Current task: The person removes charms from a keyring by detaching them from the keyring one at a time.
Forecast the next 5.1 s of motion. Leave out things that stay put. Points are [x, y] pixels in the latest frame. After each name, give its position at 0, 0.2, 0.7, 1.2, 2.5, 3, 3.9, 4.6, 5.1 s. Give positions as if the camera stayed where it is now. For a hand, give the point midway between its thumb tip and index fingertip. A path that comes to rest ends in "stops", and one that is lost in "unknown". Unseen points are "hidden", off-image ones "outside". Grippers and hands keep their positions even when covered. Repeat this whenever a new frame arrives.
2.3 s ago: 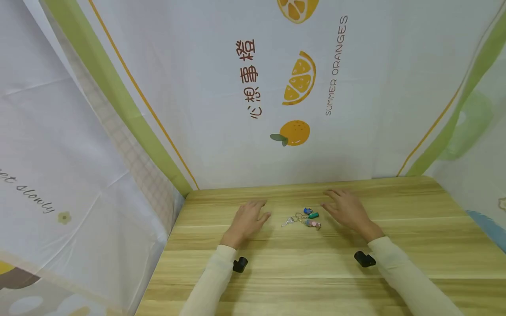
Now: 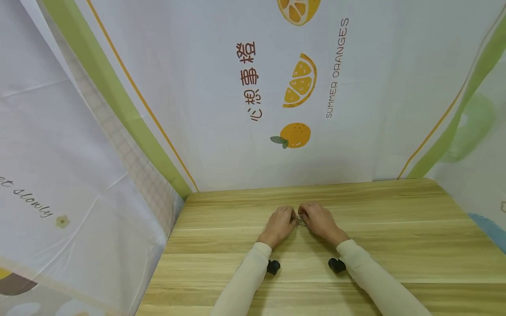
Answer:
left hand: [292, 220] [292, 220] [294, 217] [293, 216] [294, 213] stops

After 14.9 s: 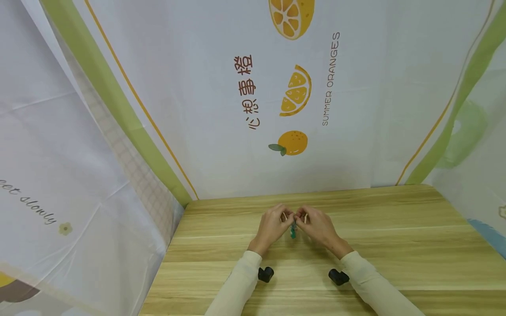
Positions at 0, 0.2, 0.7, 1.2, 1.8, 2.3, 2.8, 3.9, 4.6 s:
blue charm with small ring: hidden hidden [293, 225] [292, 224] [293, 225] [293, 222] [296, 220] [311, 218] [320, 216]
right hand: [293, 219] [293, 219] [293, 219] [291, 218] [292, 219] [293, 219] [296, 216] [309, 209] [319, 206]

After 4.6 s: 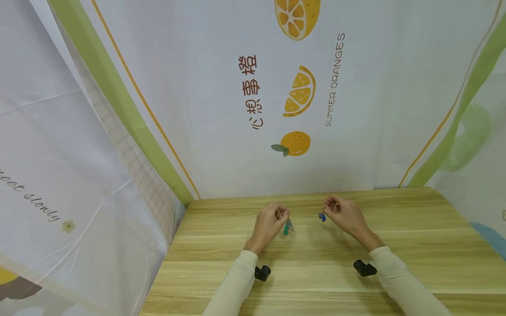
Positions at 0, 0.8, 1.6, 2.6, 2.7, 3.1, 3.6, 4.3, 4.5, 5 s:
blue charm with small ring: [323, 217] [332, 212] [343, 209] [352, 207] [353, 206] [357, 207] [364, 210] [369, 211] stops
right hand: [322, 207] [332, 203] [344, 200] [353, 199] [354, 198] [360, 199] [368, 201] [377, 204] [380, 205] [388, 212]

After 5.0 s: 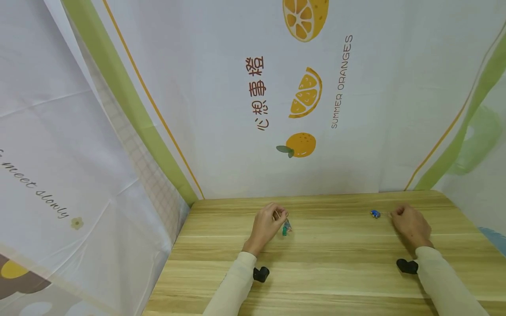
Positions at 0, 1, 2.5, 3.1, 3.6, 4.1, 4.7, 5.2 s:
keyring with green and pink charms: [286, 227] [287, 227] [295, 225] [299, 226] stops
left hand: [282, 213] [283, 213] [291, 209] [292, 210] [293, 214] stops
right hand: [393, 215] [392, 216] [294, 220] [297, 219] [300, 217] stops

